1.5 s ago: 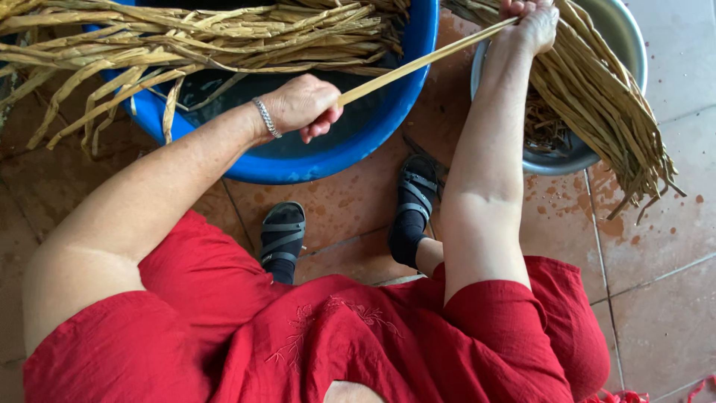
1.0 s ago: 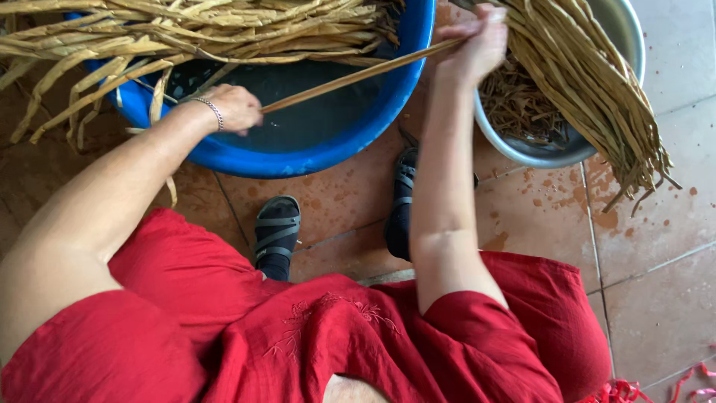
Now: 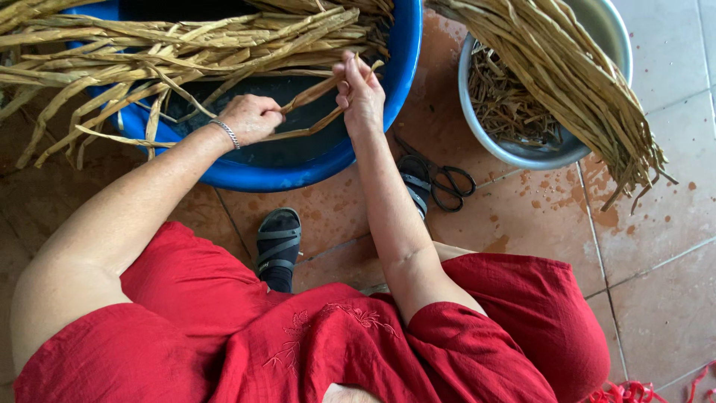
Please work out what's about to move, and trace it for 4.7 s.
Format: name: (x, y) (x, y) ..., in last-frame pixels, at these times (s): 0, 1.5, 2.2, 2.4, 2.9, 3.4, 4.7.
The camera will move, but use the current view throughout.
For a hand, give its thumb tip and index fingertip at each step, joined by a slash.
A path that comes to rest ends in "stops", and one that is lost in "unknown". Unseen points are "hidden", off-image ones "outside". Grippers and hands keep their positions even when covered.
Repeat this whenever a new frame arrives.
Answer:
bunch of dried tan plant stalks: (308, 131) (375, 70) (384, 94) (386, 98) (377, 104) (310, 134) (321, 114)
left hand: (284, 113)/(285, 108) (349, 84)/(348, 107) (323, 120)/(319, 140) (307, 130)/(304, 150) (273, 146)/(275, 153) (248, 107)/(236, 103) (327, 69)/(329, 90)
right hand: (353, 56)/(345, 51) (460, 0)/outside (546, 15)/outside (557, 27)/(545, 6) (549, 20)/(538, 7) (343, 47)/(336, 49) (354, 41)/(336, 42)

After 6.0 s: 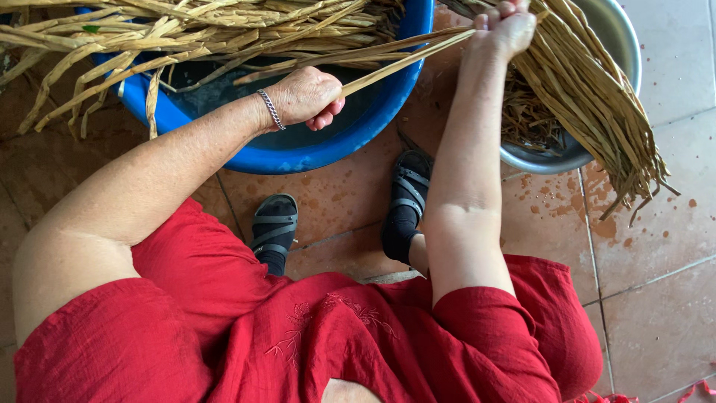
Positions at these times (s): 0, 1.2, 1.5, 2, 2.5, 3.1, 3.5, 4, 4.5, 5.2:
bunch of dried tan plant stalks: (392, 62) (324, 106) (332, 108) (339, 105) (340, 85) (373, 72) (384, 63) (361, 70) (323, 124) (331, 123)
left hand: (335, 92)/(332, 112) (300, 55)/(294, 40) (304, 39)/(305, 39) (337, 70)/(337, 61) (335, 69)/(333, 90) (332, 95)/(324, 112) (315, 106)/(307, 123) (269, 123)/(271, 123) (290, 38)/(286, 25) (330, 93)/(334, 86)
right hand: outside (367, 45)/(359, 46) (373, 46)/(369, 48) (364, 36)/(358, 32) (381, 31)/(367, 33) (493, 6)/(475, 0) (535, 6)/outside (516, 9)/(503, 9) (357, 62)/(356, 65) (364, 44)/(354, 41)

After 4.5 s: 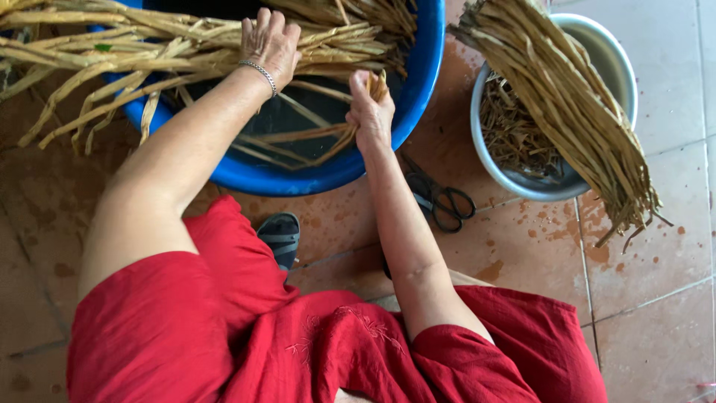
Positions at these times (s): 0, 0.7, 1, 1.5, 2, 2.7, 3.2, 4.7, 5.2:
bunch of dried tan plant stalks: (324, 134) (332, 135) (328, 122) (348, 91) (374, 86) (395, 85) (424, 81) (335, 141) (341, 124)
left hand: (295, 51)/(292, 38) (332, 105)/(337, 98) (336, 78)/(334, 85) (344, 86)/(343, 107) (349, 104)/(346, 125) (334, 127)/(327, 146) (313, 144)/(306, 164) (288, 42)/(286, 42) (318, 115)/(315, 106)
right hand: (360, 77)/(359, 80) (367, 60)/(358, 56) (351, 61)/(337, 56) (396, 37)/(383, 34) (471, 21)/(459, 18) (544, 38)/(538, 23) (573, 52)/(568, 34) (374, 77)/(369, 80) (385, 64)/(376, 59)

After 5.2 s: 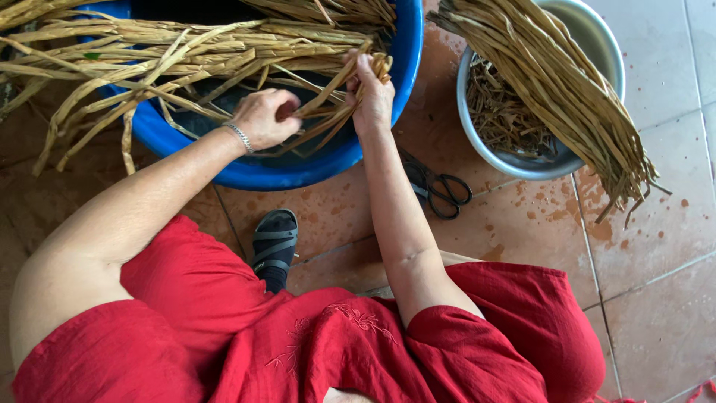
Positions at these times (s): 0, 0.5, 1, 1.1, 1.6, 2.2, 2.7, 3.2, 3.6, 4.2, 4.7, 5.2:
bunch of dried tan plant stalks: (322, 121) (318, 119) (318, 112) (328, 106) (371, 72) (391, 74) (411, 73) (417, 77) (397, 84) (344, 129) (325, 142) (316, 134)
left hand: (297, 113)/(294, 104) (323, 68)/(326, 72) (343, 65)/(340, 84) (349, 63)/(346, 84) (350, 90)/(345, 110) (320, 113)/(316, 133) (308, 128)/(302, 147) (282, 143)/(280, 160) (265, 135)/(270, 121) (286, 156)/(305, 151) (295, 60)/(287, 42) (297, 106)/(294, 100)
right hand: (362, 56)/(353, 53) (335, 55)/(321, 47) (362, 40)/(341, 40) (379, 36)/(360, 39) (469, 9)/(454, 10) (552, 18)/(539, 6) (581, 25)/(568, 13) (591, 43)/(579, 28) outside/(559, 15) (438, 49)/(418, 57) (363, 68)/(361, 68) (366, 64)/(357, 58)

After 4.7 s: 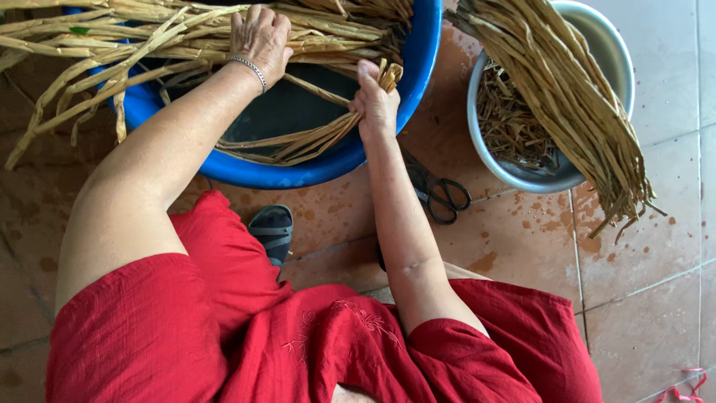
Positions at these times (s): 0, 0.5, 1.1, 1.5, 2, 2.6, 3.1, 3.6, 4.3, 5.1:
bunch of dried tan plant stalks: (319, 138) (310, 129) (308, 117) (319, 107) (372, 68) (393, 83) (413, 77) (419, 78) (333, 111) (323, 135)
left hand: (291, 47)/(284, 27) (291, 98)/(288, 91) (345, 62)/(342, 80) (352, 73)/(348, 93) (357, 75)/(355, 100) (348, 117)/(342, 138) (326, 144)/(320, 164) (294, 159)/(296, 172) (271, 87)/(265, 89) (302, 113)/(301, 116)
right hand: (364, 63)/(361, 62) (367, 60)/(358, 52) (358, 42)/(332, 39) (402, 19)/(389, 29) outside/(447, 9) (527, 12)/(515, 24) (557, 24)/(548, 14) (590, 36)/(582, 30) (402, 59)/(391, 60) (363, 67)/(352, 61)

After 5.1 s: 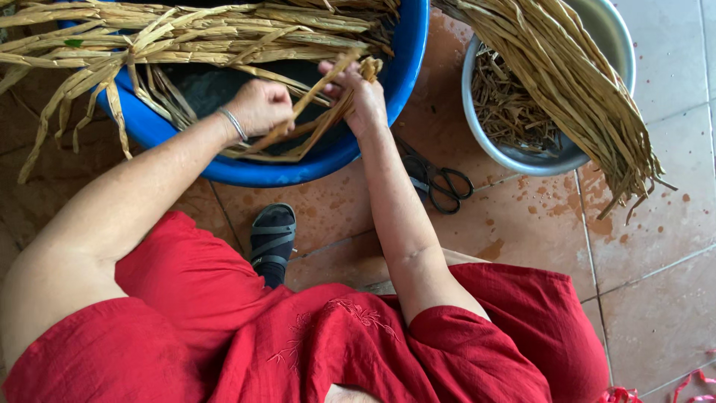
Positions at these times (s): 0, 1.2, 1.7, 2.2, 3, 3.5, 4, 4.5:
bunch of dried tan plant stalks: (313, 132) (313, 110) (353, 71) (364, 60) (381, 55) (390, 56) (309, 114) (308, 129)
left hand: (291, 111)/(289, 115) (333, 74)/(333, 94) (325, 87)/(324, 112) (328, 91)/(324, 114) (300, 132)/(291, 153) (278, 143)/(281, 155) (246, 125)/(229, 111) (279, 47)/(274, 27)
right hand: (349, 59)/(338, 55) (365, 32)/(353, 35) outside unknown

